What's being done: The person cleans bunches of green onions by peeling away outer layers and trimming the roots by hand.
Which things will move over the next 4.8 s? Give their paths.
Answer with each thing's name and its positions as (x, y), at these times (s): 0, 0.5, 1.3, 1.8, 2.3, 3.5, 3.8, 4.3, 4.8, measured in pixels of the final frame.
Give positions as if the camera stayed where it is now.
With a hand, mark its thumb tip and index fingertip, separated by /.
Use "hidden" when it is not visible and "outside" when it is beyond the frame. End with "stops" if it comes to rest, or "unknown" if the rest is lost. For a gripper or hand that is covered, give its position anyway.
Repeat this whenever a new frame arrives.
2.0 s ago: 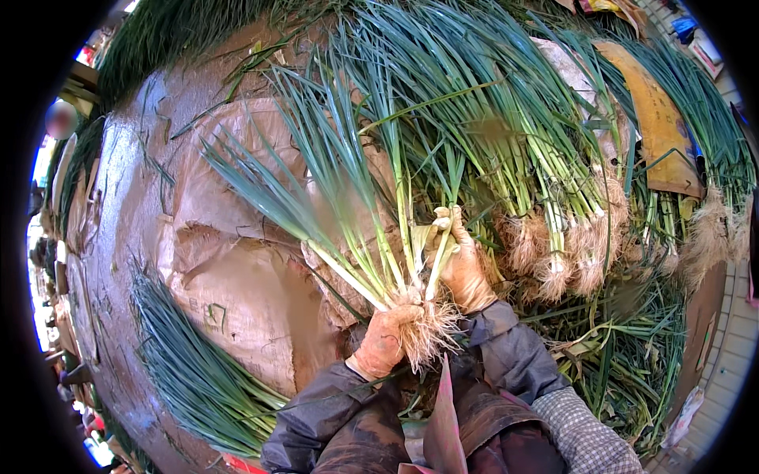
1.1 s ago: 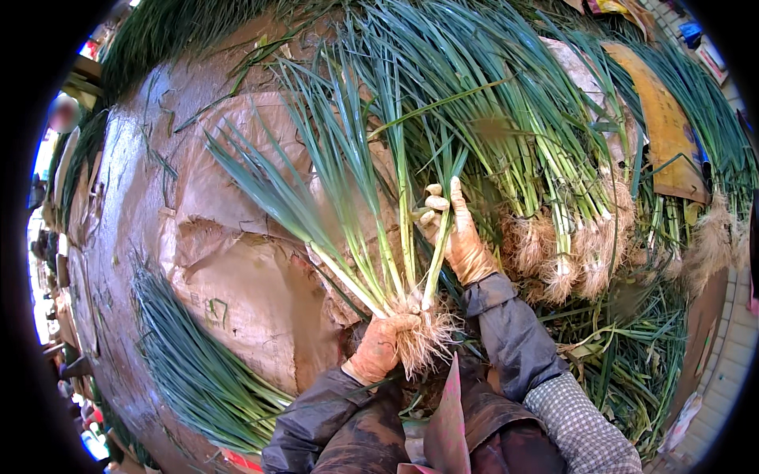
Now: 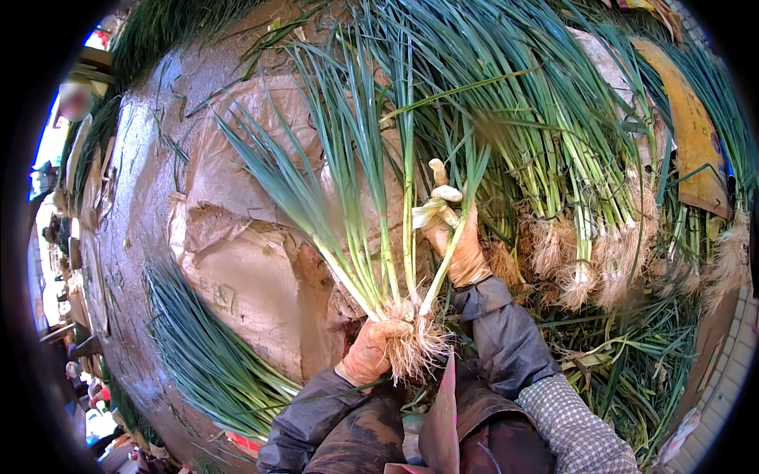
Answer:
bunch of green onions: (362, 228) (361, 230) (358, 230) (377, 237) (387, 241) (414, 243) (349, 215) (387, 239) (279, 221)
left hand: (408, 327)/(419, 315) (403, 330)/(414, 314) (409, 312)/(421, 305) (437, 319)/(447, 302) (457, 340)/(464, 329) (466, 332)/(477, 324) (398, 285)/(407, 278) (438, 375)/(437, 370) (322, 314)/(323, 306)
right hand: (467, 184)/(435, 166) (415, 258)/(403, 259) (539, 336)/(562, 313) (472, 300)/(459, 297) (493, 312)/(489, 285) (511, 385)/(511, 378) (583, 391)/(587, 377) (441, 270)/(435, 250) (551, 174)/(586, 149)

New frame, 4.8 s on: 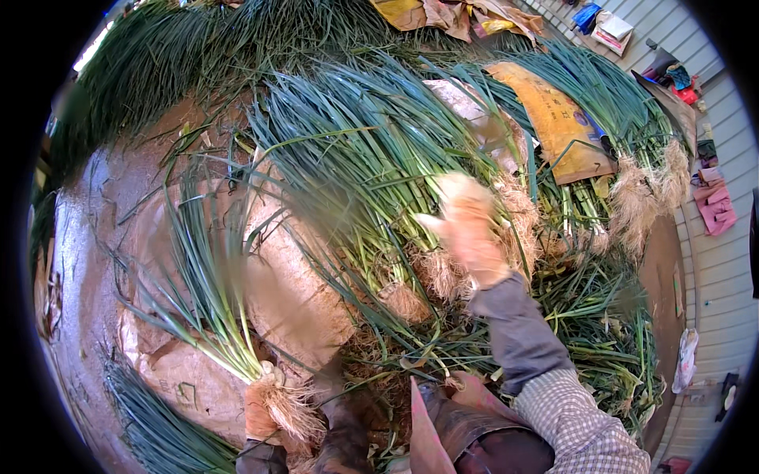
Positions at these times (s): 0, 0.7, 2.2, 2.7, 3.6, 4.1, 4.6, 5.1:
bunch of green onions: (219, 308) (262, 294) (294, 300) (294, 295) (290, 300) (286, 303) (286, 300) (293, 298)
small bunch of green onions: (457, 154) (452, 151) (399, 250) (394, 238) stops
left hand: (273, 380)/(272, 373) (334, 350)/(332, 336) (383, 365)/(389, 359) (385, 338)/(381, 330) (380, 349)/(377, 333) (369, 351)/(367, 337) (363, 346)/(362, 336) (377, 352)/(381, 338)
right hand: (424, 215)/(448, 184) (501, 188)/(527, 168) (394, 370)/(409, 358) (394, 326)/(388, 282) (381, 332)/(383, 324) (389, 337)/(384, 310) (386, 340)/(374, 332) (404, 330)/(405, 307)

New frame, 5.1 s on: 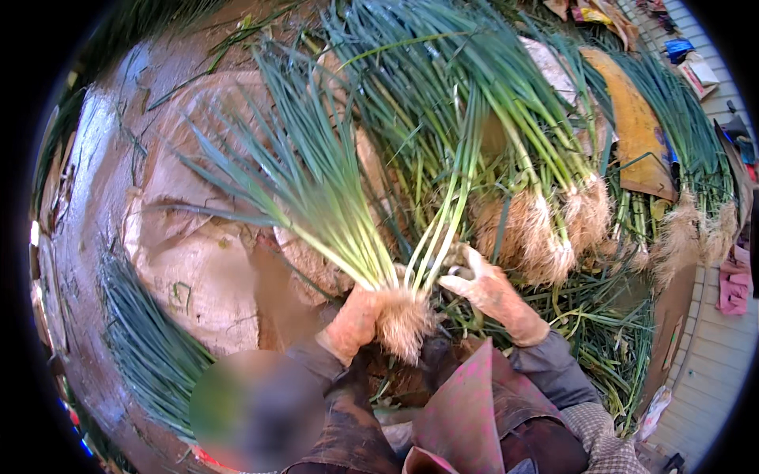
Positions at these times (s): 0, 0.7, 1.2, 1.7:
bunch of green onions: (330, 211) (352, 225) (331, 221) (350, 193)
small bunch of green onions: (463, 175) (394, 205) (386, 193) (385, 184)
few green onion stalks: hidden hidden (497, 136) (464, 157)
left hand: (409, 294)/(415, 278) (389, 341)/(404, 311) (369, 333)/(391, 290) (417, 289)/(425, 270)
right hand: (443, 276)/(448, 252) (429, 246)/(432, 201) (521, 272)/(529, 255) (445, 278)/(446, 268)

